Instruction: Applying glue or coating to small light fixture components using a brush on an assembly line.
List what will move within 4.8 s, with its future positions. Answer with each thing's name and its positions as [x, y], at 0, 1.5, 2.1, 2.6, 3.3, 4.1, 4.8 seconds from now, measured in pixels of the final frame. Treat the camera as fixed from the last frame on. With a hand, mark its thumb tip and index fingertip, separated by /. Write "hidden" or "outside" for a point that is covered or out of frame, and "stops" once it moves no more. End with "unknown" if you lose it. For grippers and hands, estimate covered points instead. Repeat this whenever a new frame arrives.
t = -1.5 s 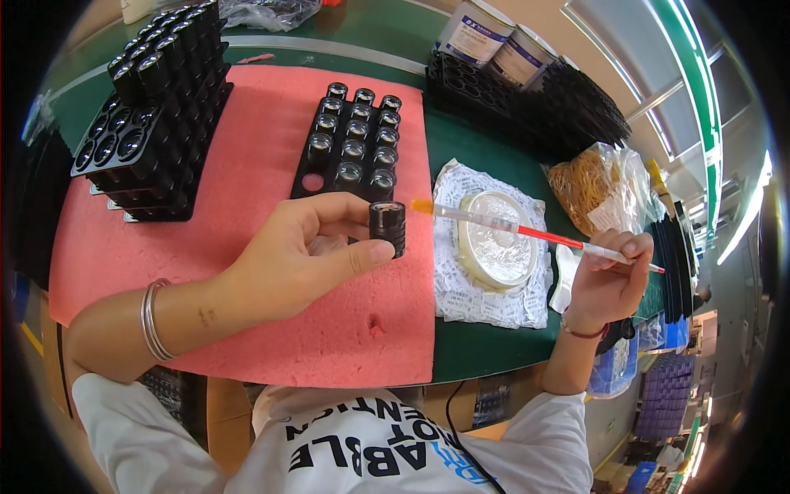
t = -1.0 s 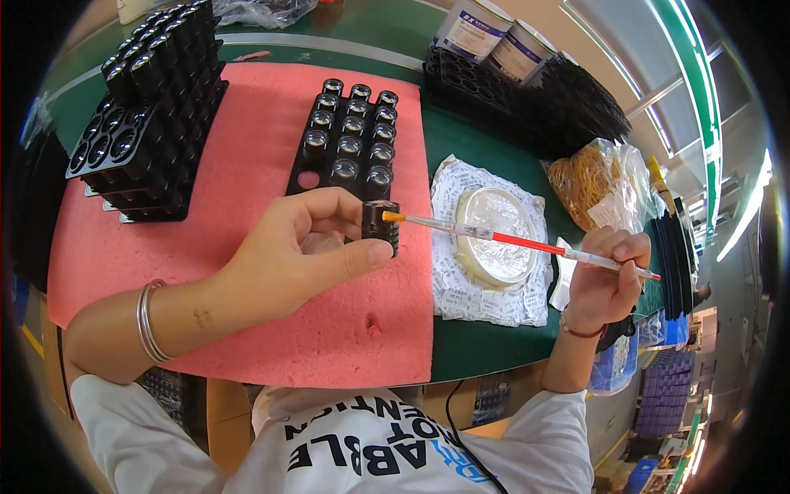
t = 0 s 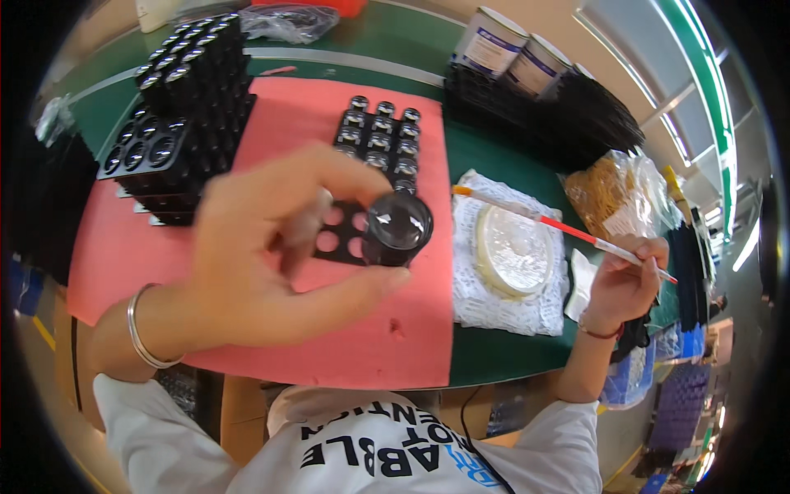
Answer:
red and white paintbrush: [565, 228] [566, 222] [592, 216] [613, 279] [590, 244] [531, 246] [534, 247]
black cylindrical lens component: [397, 228] [134, 96] hidden hidden hidden [146, 97] [146, 97]
black cylindrical lens component: [376, 188] [376, 188] [376, 188] [368, 198] [372, 235] [387, 221] [395, 228]
left hand: [357, 260]/[363, 197] [126, 96]/[108, 102] [368, 205]/[350, 178] [360, 203]/[363, 179] [358, 253]/[373, 220] [394, 245]/[383, 231] [388, 255]/[398, 227]
right hand: [658, 259]/[642, 254] [647, 261]/[633, 249] [666, 298]/[640, 259] [676, 319]/[647, 292] [673, 241]/[648, 248] [636, 271]/[614, 259] [634, 261]/[612, 256]

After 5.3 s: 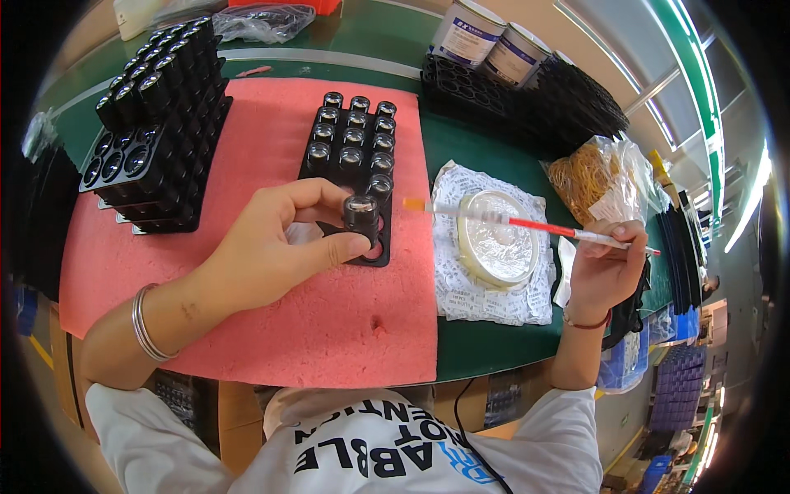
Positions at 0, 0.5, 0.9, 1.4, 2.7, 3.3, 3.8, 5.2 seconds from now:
red and white paintbrush: [533, 225] [510, 233] [518, 224] [548, 202] [558, 215] [594, 272] [594, 262] [562, 217]
black cylindrical lens component: [360, 219] [361, 223] [365, 221] [173, 62] [139, 117] stops
black cylindrical lens component: [318, 157] [318, 157] [318, 157] [318, 157] [318, 157] [312, 156] [325, 209] [360, 237]
left hand: [362, 247]/[363, 219] [364, 254]/[361, 225] [363, 244]/[372, 218] [169, 105]/[165, 54] [280, 175]/[244, 163] [314, 171]/[297, 159] [318, 220]/[325, 185] [365, 267]/[356, 242]
right hand: [648, 241]/[619, 237] [634, 239]/[598, 238] [625, 243]/[589, 235] [649, 246]/[620, 230] [659, 263]/[626, 240] [671, 303]/[637, 281] [663, 272]/[623, 268] [661, 216]/[638, 225]

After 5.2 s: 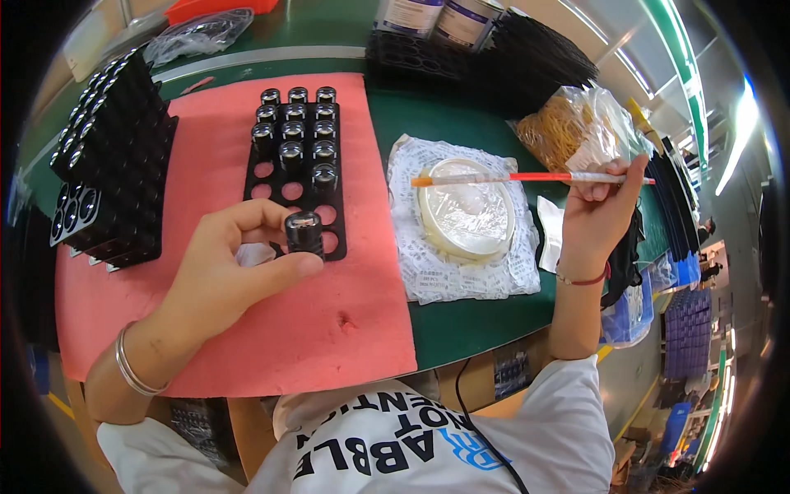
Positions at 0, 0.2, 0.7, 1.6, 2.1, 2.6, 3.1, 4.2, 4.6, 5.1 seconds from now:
red and white paintbrush: [533, 177] [522, 184] [480, 220] [495, 194] [480, 221] [484, 204] [515, 172] [523, 151] [535, 168] [554, 189]
black cylindrical lens component: [304, 235] [309, 236] [312, 234] [310, 230] [311, 227] [314, 228] [246, 214] [67, 178] stops
left hand: [312, 266]/[303, 240] [320, 264]/[313, 238] [324, 263]/[314, 243] [312, 256]/[317, 223] [318, 253]/[313, 226] [309, 251]/[320, 222] [215, 253]/[204, 192] [67, 182]/[47, 191] [285, 182]/[259, 165] [287, 175]/[273, 154]
right hand: [645, 162]/[620, 175] [648, 183]/[622, 192] [629, 210]/[592, 213] [633, 211]/[597, 206] [631, 225]/[595, 218] [621, 201]/[586, 202] [646, 194]/[617, 195] [647, 200]/[620, 194] [641, 217]/[605, 199] [645, 224]/[609, 208]

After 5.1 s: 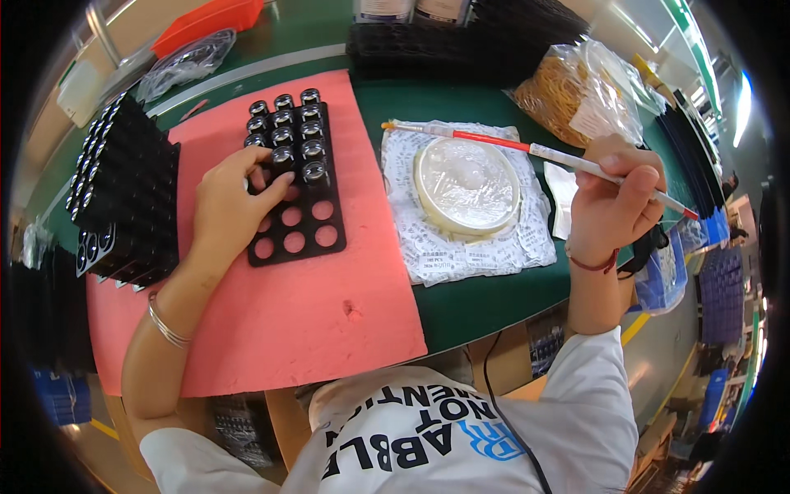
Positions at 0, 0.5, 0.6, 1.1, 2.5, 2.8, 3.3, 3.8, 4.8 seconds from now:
red and white paintbrush: [543, 152] [567, 172] [564, 172] [525, 131] [475, 157] [468, 167] [448, 174] [477, 162] [467, 183]
black cylindrical lens component: [283, 163] [268, 198] [274, 226] [312, 224] [296, 215] [289, 210] [285, 209] [289, 210] [297, 219]
left hand: [284, 180]/[269, 163] [279, 210]/[267, 186] [285, 235]/[272, 204] [319, 250]/[318, 224] [302, 234]/[307, 214] [301, 228]/[303, 209] [296, 225]/[301, 210] [296, 229]/[303, 204] [312, 244]/[301, 220]
right hand: [649, 178]/[608, 165] [649, 175]/[607, 177] [642, 163]/[601, 172] [632, 104]/[610, 122] [602, 144]/[567, 151] [619, 164]/[585, 156] [583, 174]/[558, 165] [603, 160]/[577, 157] [611, 154]/[569, 159]

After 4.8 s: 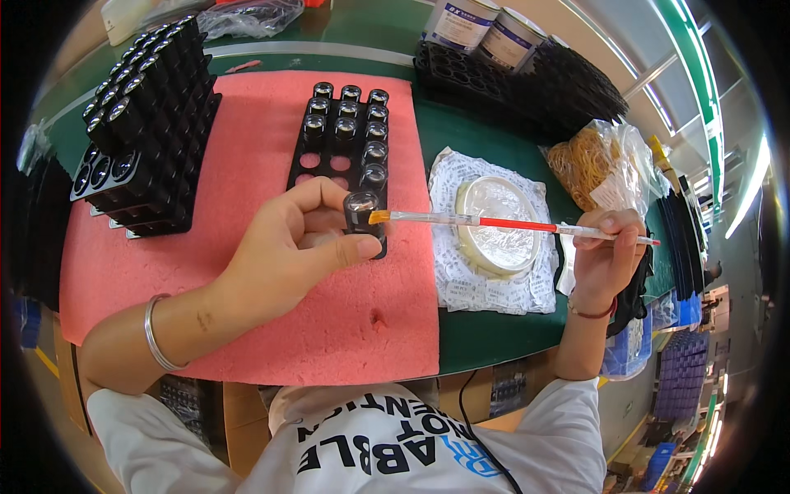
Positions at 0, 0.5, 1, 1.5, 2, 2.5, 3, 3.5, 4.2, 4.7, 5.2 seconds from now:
red and white paintbrush: [515, 225] [522, 218] [545, 190] [547, 189] [545, 192] [548, 183] [576, 168] [600, 228] [604, 234] [561, 203] [534, 178]
black cylindrical lens component: [363, 215] [368, 219] [336, 197] [75, 132] [83, 143] stops
black cylindrical lens component: [374, 178] [374, 178] [374, 178] [374, 178] [374, 178] [374, 178] [374, 178] [368, 178] [362, 221] [373, 221] [371, 196]
left hand: [371, 244]/[362, 216] [371, 239]/[376, 211] [328, 248]/[302, 175] [72, 143]/[69, 132] [86, 158]/[80, 156] [66, 138]/[57, 143] [348, 200]/[328, 169] [365, 195]/[347, 167] [353, 232]/[362, 200] [367, 240]/[371, 207] [375, 211]/[376, 198]
right hand: [637, 232]/[603, 228] [640, 228]/[607, 222] [651, 229]/[621, 218] [649, 226]/[621, 214] [647, 230]/[617, 218] [648, 231]/[620, 214] [652, 224]/[624, 202] [660, 244]/[630, 230] [666, 231]/[627, 235] [626, 175]/[606, 192] [626, 189]/[615, 197]

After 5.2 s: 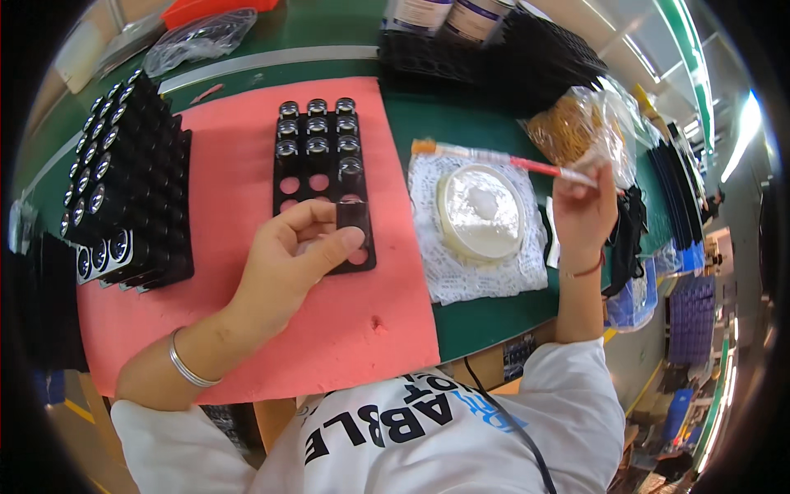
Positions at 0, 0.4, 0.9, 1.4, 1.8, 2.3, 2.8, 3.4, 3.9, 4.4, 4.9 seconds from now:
red and white paintbrush: [513, 162] [527, 214] [509, 200] [500, 198] [503, 190] [502, 213] [498, 204] [504, 202] [496, 201] [500, 199] [503, 190]
black cylindrical lens component: [352, 220] [354, 219] [354, 215] [351, 212] [353, 208] [346, 209] [348, 206] [343, 202] [344, 200] [352, 202] [355, 202]
left hand: [357, 235]/[357, 217] [362, 240]/[351, 224] [360, 235]/[349, 220] [359, 231]/[351, 220] [358, 235]/[356, 210] [359, 232]/[351, 210] [359, 232]/[354, 209] [353, 224]/[350, 208] [351, 224]/[352, 204] [350, 222]/[360, 199] [348, 224]/[363, 195]
right hand: [609, 166]/[597, 175] [624, 201]/[601, 206] [608, 188]/[584, 197] [602, 198]/[578, 201] [597, 197]/[579, 200] [601, 231]/[585, 218] [594, 223]/[579, 213] [593, 232]/[586, 216] [577, 228]/[576, 211] [582, 221]/[575, 209] [577, 217]/[575, 204]

